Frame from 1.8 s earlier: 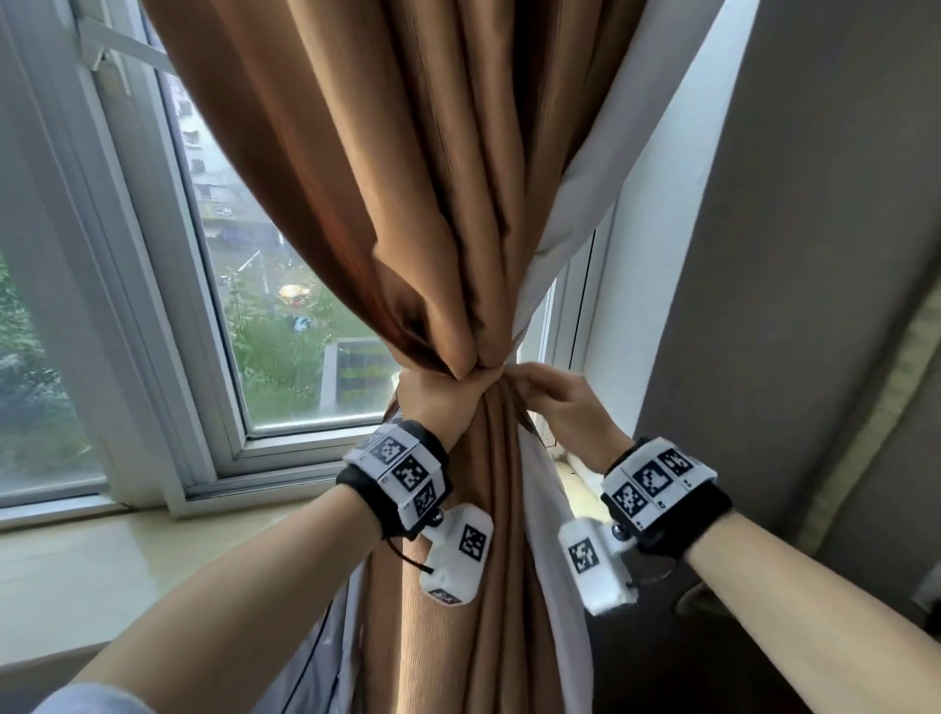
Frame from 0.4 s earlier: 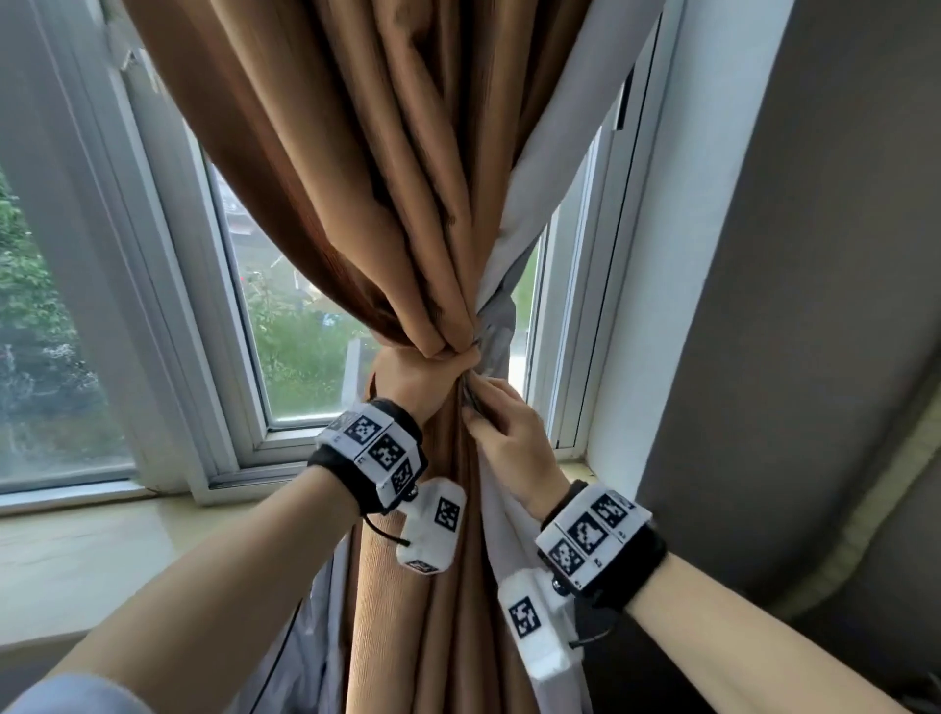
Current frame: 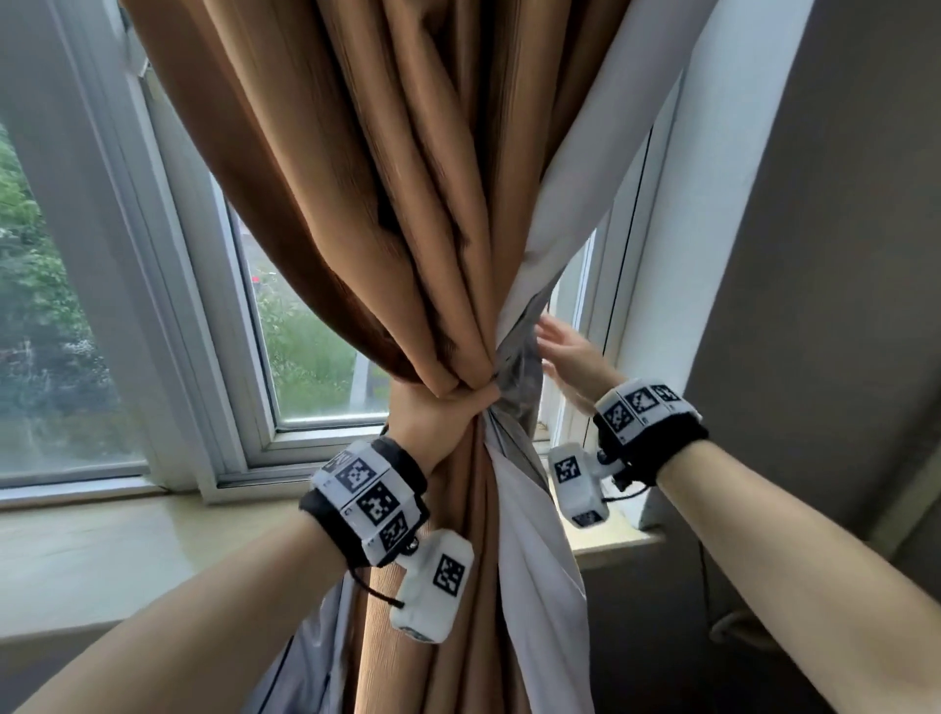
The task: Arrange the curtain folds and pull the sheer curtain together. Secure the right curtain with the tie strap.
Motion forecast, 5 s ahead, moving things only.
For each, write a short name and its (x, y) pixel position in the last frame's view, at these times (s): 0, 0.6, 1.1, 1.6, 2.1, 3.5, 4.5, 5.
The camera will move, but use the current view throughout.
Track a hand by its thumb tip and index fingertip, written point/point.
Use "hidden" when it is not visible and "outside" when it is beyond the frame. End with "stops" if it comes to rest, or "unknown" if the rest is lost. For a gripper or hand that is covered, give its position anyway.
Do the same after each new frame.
brown curtain with white sheer: (448, 324) (418, 320) (390, 316) (434, 305) (429, 302) (558, 320) (539, 321) (540, 324)

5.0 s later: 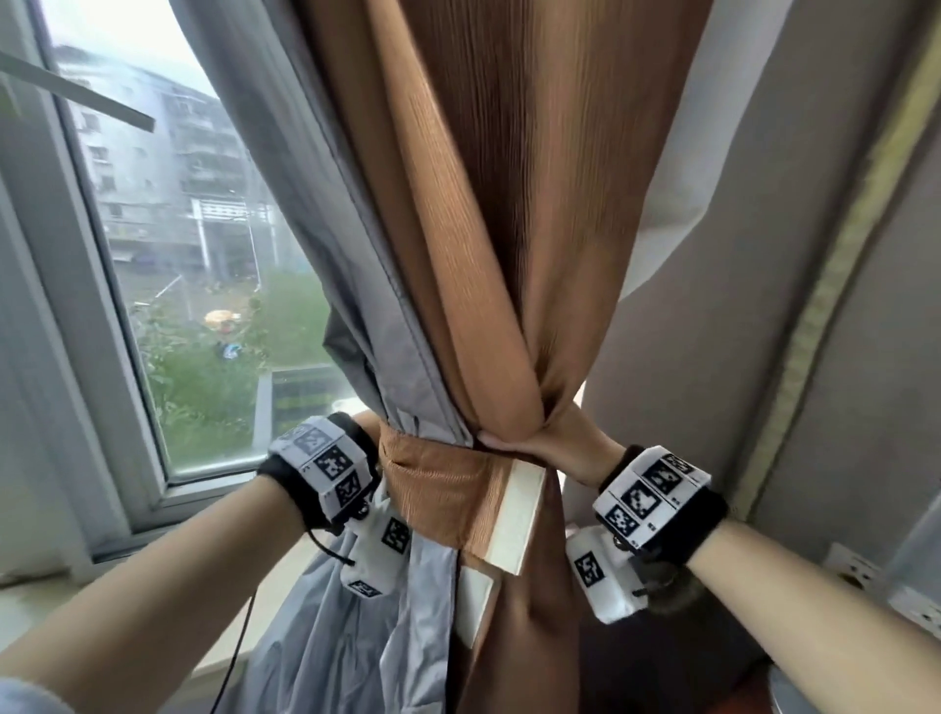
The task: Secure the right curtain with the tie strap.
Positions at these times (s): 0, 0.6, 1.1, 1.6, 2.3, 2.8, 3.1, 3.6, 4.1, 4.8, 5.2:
brown curtain with white sheer: (454, 347) (456, 351) (440, 358) (445, 359) (508, 362) (536, 376) (535, 376) (552, 374) (557, 372) (565, 384) (576, 380)
brown velcro tie strap: (416, 455) (418, 467) (407, 454) (415, 448) (481, 409) (625, 409) (636, 414) (671, 401) (501, 391) (504, 390) (524, 391)

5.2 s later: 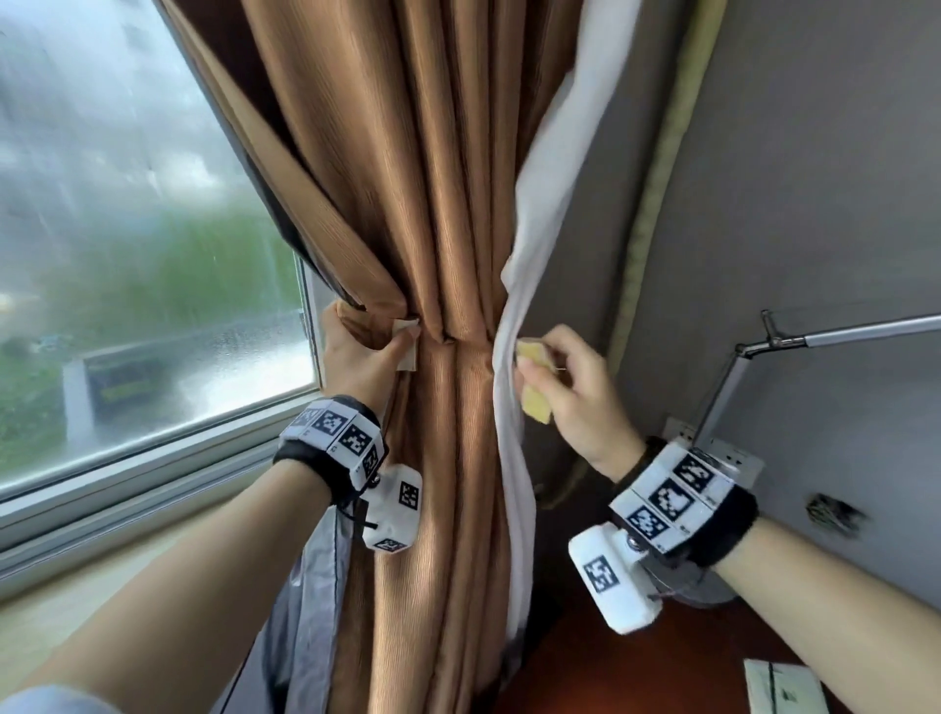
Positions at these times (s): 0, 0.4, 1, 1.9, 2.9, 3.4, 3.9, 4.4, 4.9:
brown curtain with white sheer: (434, 309) (376, 317) (341, 317) (381, 294) (408, 272) (385, 281) (388, 277) (392, 284) (410, 302)
brown velcro tie strap: (375, 327) (352, 351) (324, 371) (386, 353) (407, 311) (380, 317) (370, 324) (376, 325) (395, 351)
left hand: (409, 325)/(358, 305) (380, 330)/(342, 318) (350, 369)/(309, 337) (413, 337)/(371, 325) (415, 284)/(331, 290) (376, 296)/(326, 282) (408, 343)/(330, 284) (406, 347)/(333, 292) (439, 379)/(410, 336)
right hand: (517, 357)/(535, 369) (373, 379)/(401, 399) (351, 351)/(354, 366) (408, 321)/(399, 324) (411, 308)/(418, 317) (403, 299)/(400, 313) (401, 311)/(412, 315) (376, 297)/(433, 310) (383, 345)/(397, 309)

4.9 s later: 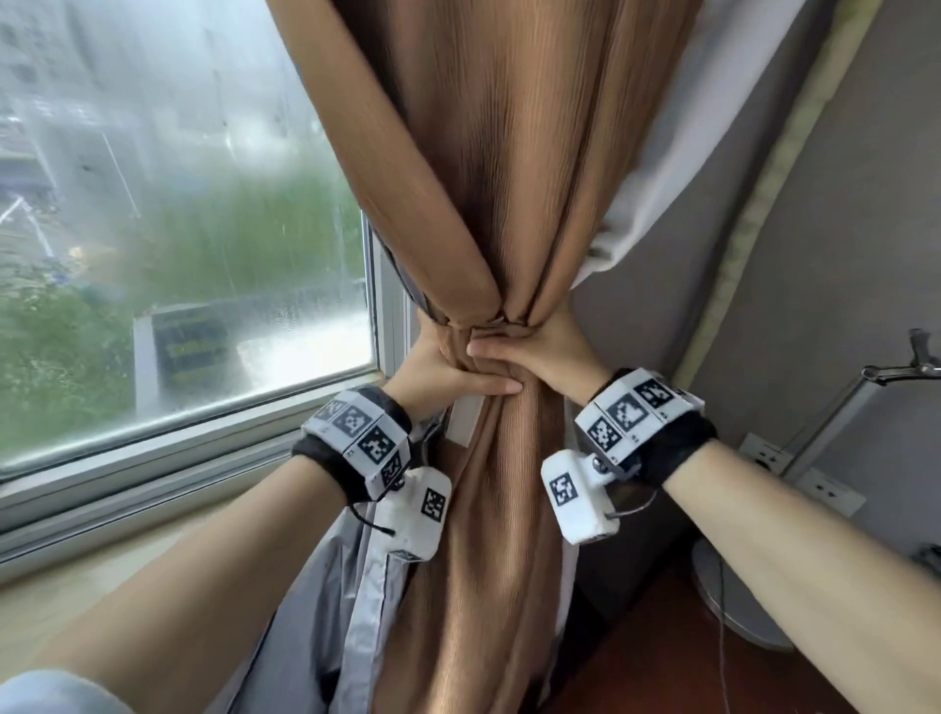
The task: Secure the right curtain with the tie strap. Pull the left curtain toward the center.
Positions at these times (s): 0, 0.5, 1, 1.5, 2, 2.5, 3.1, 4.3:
brown curtain with white sheer: (500, 294) (500, 286) (505, 295) (435, 316) (323, 614) hidden hidden hidden
brown velcro tie strap: (478, 350) (485, 336) (482, 344) (403, 386) (314, 576) hidden hidden hidden
left hand: (518, 382)/(483, 327) (505, 344)/(451, 299) (490, 367)/(450, 307) (359, 377)/(309, 335) unknown
right hand: (463, 341)/(479, 300) (490, 293)/(502, 288) (483, 289)/(505, 304) (428, 317)/(521, 290) outside unknown

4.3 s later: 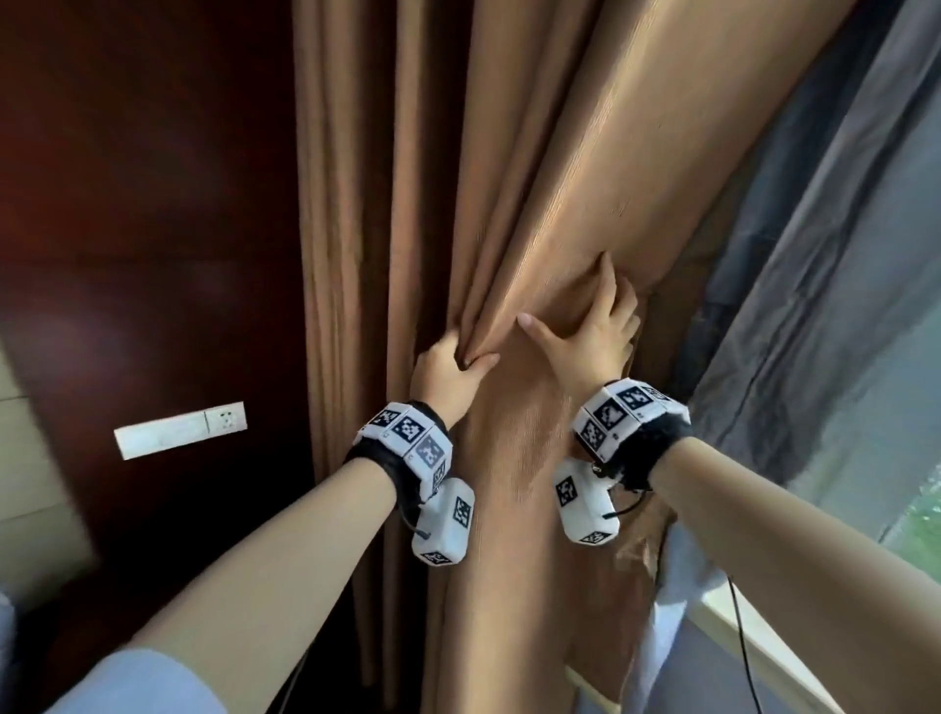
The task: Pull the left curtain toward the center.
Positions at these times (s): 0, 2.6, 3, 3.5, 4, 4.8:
brown curtain with grey lining: (507, 324) (443, 299) (405, 292) (357, 254) (331, 239) (391, 251)
left hand: (500, 354)/(474, 331) (467, 299)/(430, 254) (414, 264)/(408, 260) (359, 250)/(342, 218) (347, 241)/(314, 193) (406, 260)/(398, 241)
right hand: (520, 313)/(612, 253) (499, 296)/(500, 278) (443, 258)/(441, 274) (371, 237)/(383, 232) (347, 225)/(338, 224) (413, 232)/(465, 216)

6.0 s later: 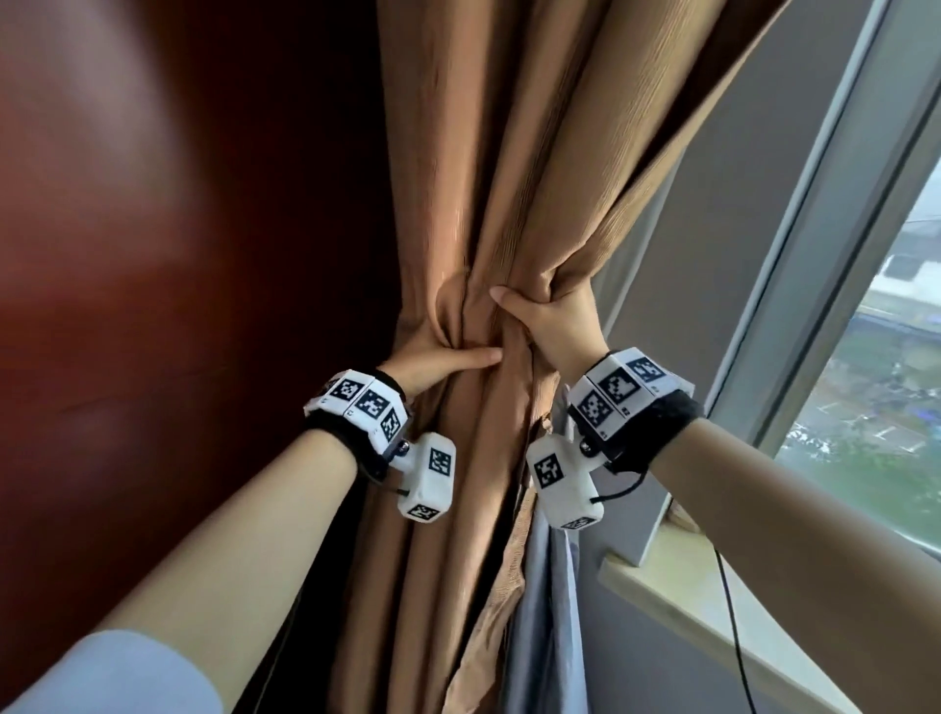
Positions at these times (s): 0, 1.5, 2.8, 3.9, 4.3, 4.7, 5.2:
brown curtain with grey lining: (485, 324) (553, 329) (496, 350) (509, 379) (606, 370) (620, 353) (629, 363)
left hand: (496, 356)/(478, 321) (532, 318)/(491, 302) (497, 386)/(473, 349) (519, 433)/(506, 379) (614, 381)/(596, 350) (626, 385)/(576, 340) (560, 315)/(573, 323)
right hand: (489, 282)/(524, 251) (583, 316)/(604, 293) (493, 357)/(541, 287) (514, 401)/(508, 363) (607, 386)/(625, 337) (572, 342)/(622, 315) (617, 349)/(655, 316)

